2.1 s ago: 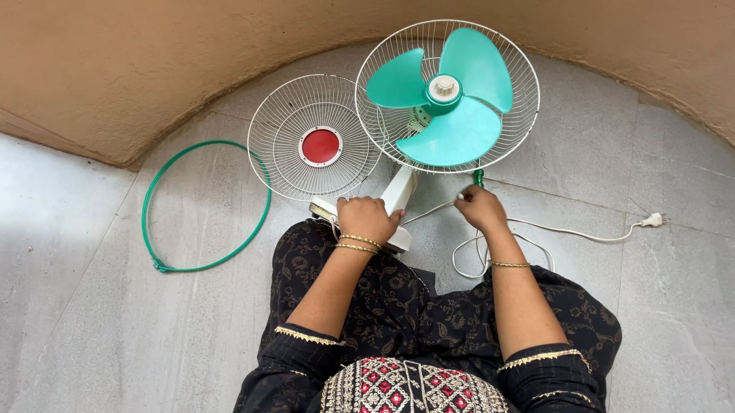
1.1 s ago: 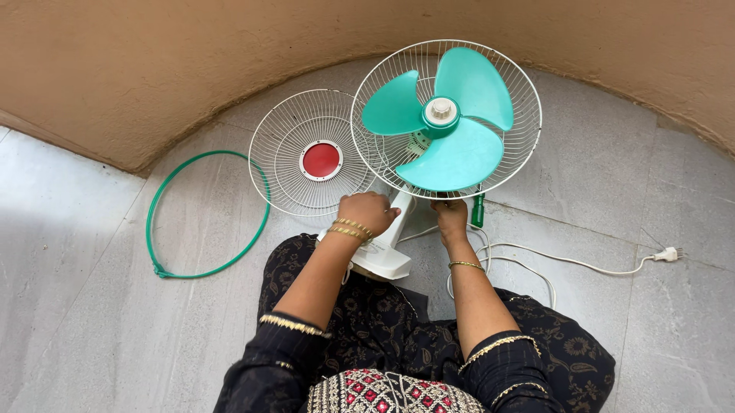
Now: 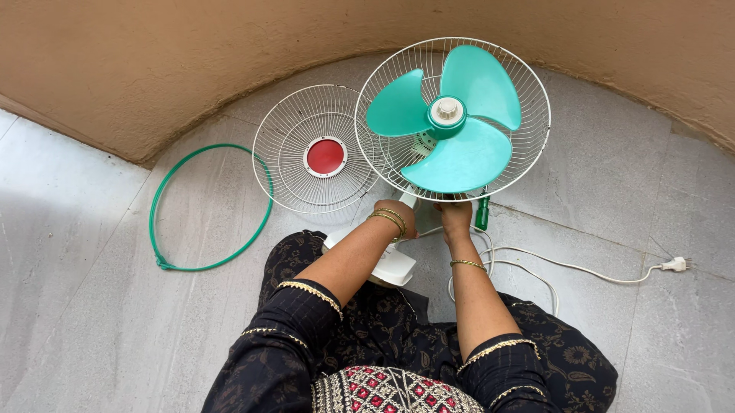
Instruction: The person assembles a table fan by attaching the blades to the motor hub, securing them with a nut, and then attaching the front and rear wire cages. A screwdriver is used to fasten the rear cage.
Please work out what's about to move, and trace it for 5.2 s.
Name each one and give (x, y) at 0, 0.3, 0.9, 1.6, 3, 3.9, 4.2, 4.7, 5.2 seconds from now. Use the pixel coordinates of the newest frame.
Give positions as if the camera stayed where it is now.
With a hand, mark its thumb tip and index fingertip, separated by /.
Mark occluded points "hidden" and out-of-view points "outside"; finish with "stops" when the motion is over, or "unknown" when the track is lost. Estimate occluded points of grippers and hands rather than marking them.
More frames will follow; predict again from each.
left hand: (416, 238)/(399, 229) (418, 238)/(399, 229) (420, 238)/(403, 229) (423, 239)/(404, 232) (435, 222)/(432, 219) (399, 174)/(372, 134) (399, 175)/(374, 136) (402, 174)/(382, 140) (400, 173)/(383, 143)
right hand: (439, 192)/(440, 188) (441, 189)/(440, 187) (440, 198)/(441, 189) (445, 189)/(441, 198) (435, 197)/(435, 189) (442, 190)/(436, 201) (438, 193)/(432, 199) (425, 216)/(436, 202) (444, 192)/(444, 188)

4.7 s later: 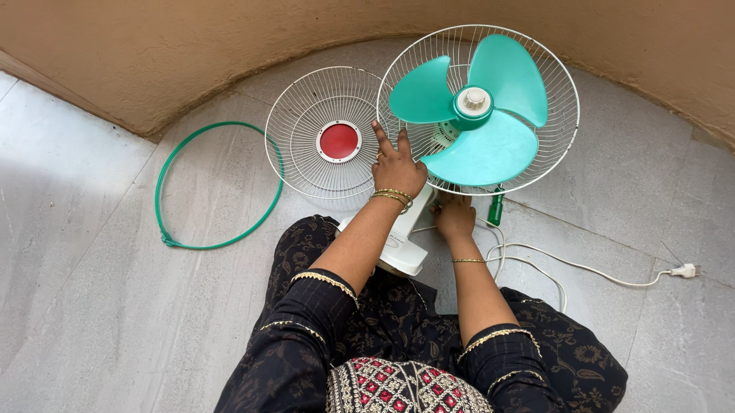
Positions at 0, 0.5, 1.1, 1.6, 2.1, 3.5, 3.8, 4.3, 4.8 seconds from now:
right hand: (434, 209)/(446, 195) (456, 185)/(456, 182) (456, 181)/(453, 182) (454, 181)/(459, 175) (450, 185)/(459, 171) (454, 183)/(456, 179) (455, 182)/(454, 179) (450, 193)/(451, 181) (460, 185)/(450, 196)

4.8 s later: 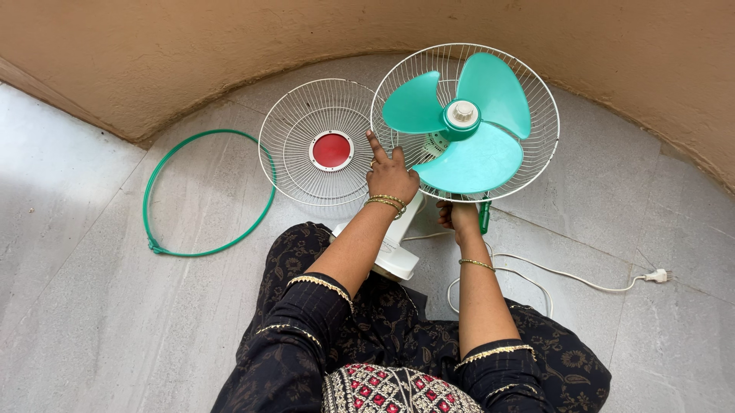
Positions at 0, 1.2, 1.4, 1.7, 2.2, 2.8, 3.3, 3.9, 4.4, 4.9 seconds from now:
left hand: (409, 172)/(394, 149) outside unknown
right hand: (451, 193)/(441, 203) (442, 197)/(448, 190) (443, 195)/(445, 193) (446, 193)/(443, 193) (449, 189)/(442, 205) (451, 188)/(447, 198) (453, 189)/(447, 199) (450, 191)/(447, 196) (458, 187)/(453, 196) (446, 195)/(445, 200)

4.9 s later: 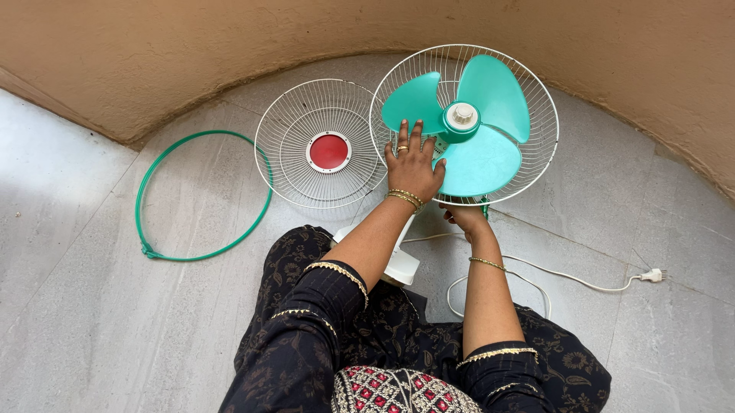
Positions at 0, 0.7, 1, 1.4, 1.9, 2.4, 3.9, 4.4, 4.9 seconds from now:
right hand: (442, 197)/(441, 203) (442, 193)/(436, 206) (439, 198)/(441, 189) (441, 195)/(435, 201) (436, 202)/(440, 191) (442, 194)/(437, 200) (427, 202)/(436, 193) (427, 201)/(436, 192) (428, 239)/(424, 212)

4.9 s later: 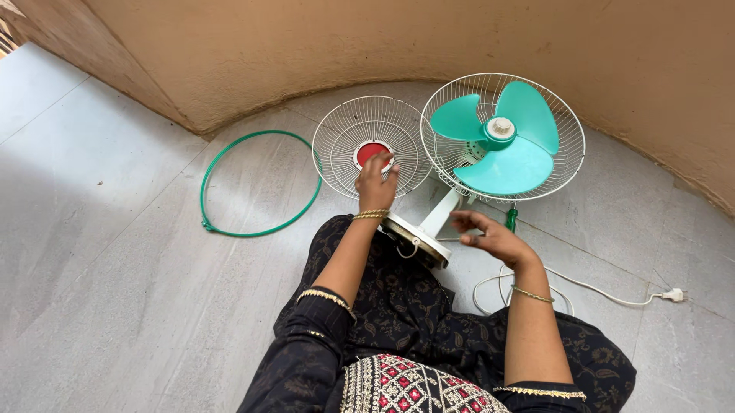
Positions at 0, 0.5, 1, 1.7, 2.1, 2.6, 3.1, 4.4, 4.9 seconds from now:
table fan with teal blades: (488, 159) (487, 167) (492, 171) (480, 171) (478, 179) (483, 213) (514, 215) (507, 222) (507, 222)
white wire front cage with red center: (372, 151) (372, 151) (372, 151) (372, 151) (372, 151) (372, 151) (372, 151) (334, 94) (533, 207)
left hand: (399, 168)/(393, 156) (401, 221)/(413, 222) (467, 272)/(472, 255) (433, 187)/(420, 177) (445, 210)/(420, 202) (473, 267)/(457, 262) (377, 208)/(338, 194) (276, 181)/(255, 167) (397, 213)/(413, 213)
right hand: (458, 243)/(454, 219) (446, 269)/(427, 234) (587, 274)/(565, 253) (563, 257)/(592, 266) (604, 248)/(636, 255) (596, 251)/(656, 248) (577, 249)/(610, 249) (521, 223)/(559, 203) (727, 246)/(678, 170)

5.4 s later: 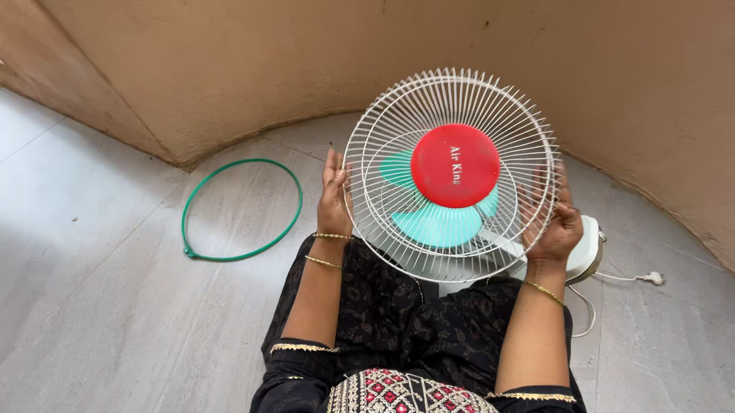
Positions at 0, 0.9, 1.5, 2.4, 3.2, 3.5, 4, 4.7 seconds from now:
white wire front cage with red center: (452, 173) (443, 201) stops
left hand: (339, 173)/(335, 150) (361, 186)/(362, 174) stops
right hand: (566, 205)/(557, 168) (535, 210)/(516, 193) (538, 203)/(515, 190) (542, 207)/(525, 198) (536, 207)/(519, 195) stops

